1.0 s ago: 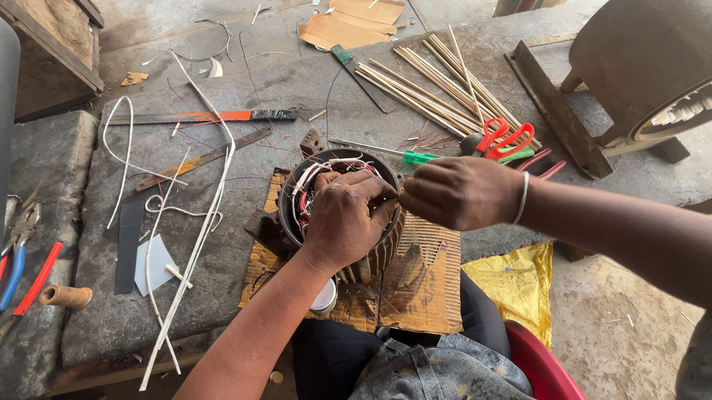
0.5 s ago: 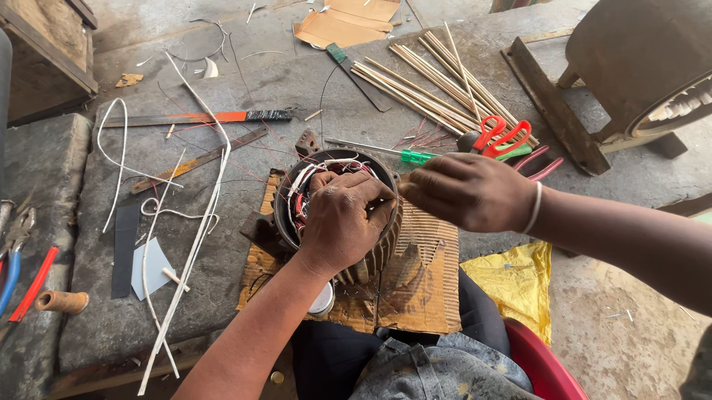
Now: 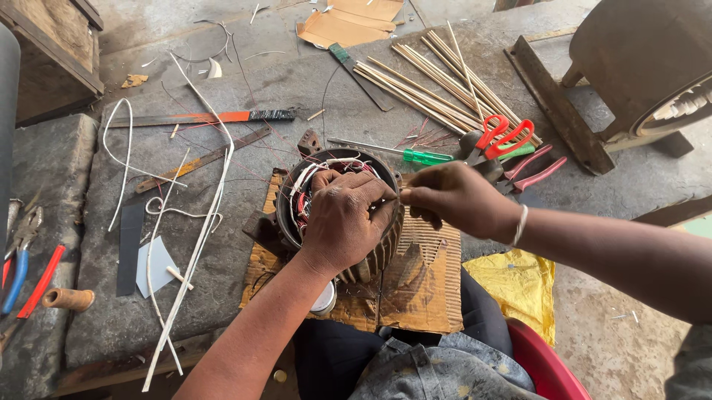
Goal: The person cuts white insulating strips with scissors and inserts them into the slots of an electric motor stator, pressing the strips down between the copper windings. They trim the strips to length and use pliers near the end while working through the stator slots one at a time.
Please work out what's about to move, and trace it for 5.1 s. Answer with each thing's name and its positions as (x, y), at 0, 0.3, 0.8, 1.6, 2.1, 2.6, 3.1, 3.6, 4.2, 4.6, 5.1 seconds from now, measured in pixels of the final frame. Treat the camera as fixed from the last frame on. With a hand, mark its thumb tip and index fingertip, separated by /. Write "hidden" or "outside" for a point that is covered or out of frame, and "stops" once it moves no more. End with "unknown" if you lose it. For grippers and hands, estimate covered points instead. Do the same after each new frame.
right hand: (408, 206)/(403, 198) (417, 209)/(403, 196) (419, 205)/(406, 191) (407, 207)/(405, 200) (414, 205)/(406, 188) (415, 205)/(407, 196) (426, 208)/(413, 195) (422, 208)/(416, 196) (414, 203)/(411, 196) (428, 211)/(419, 197) (426, 208)/(429, 197)

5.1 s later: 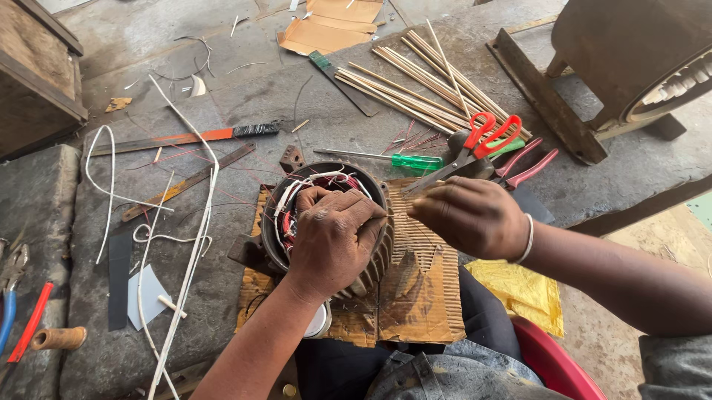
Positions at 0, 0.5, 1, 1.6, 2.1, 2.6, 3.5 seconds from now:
pink-handled pliers: (516, 168) (516, 168) (516, 168) (516, 168) (516, 168) (515, 175) (514, 272)
right hand: (415, 219)/(417, 207) (413, 213)/(421, 209) (409, 201)/(411, 208) (414, 212)/(421, 213) (435, 192)/(430, 198) (531, 169)/(501, 156) (531, 295)/(512, 281)

